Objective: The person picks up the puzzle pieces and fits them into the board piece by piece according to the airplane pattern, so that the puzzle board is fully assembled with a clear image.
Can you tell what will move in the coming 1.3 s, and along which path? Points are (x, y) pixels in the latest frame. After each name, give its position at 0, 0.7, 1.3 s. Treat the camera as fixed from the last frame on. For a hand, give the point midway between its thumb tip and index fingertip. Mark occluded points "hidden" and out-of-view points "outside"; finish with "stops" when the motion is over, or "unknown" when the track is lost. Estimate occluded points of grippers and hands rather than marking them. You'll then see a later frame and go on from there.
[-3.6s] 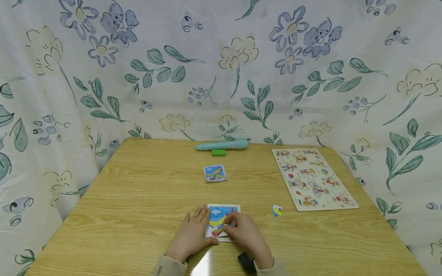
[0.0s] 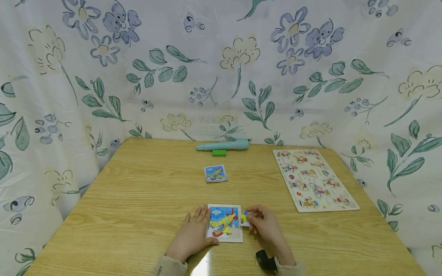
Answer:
yellow and blue puzzle piece: (245, 219) (235, 228) (233, 228)
right hand: (242, 214) (230, 225) (227, 228)

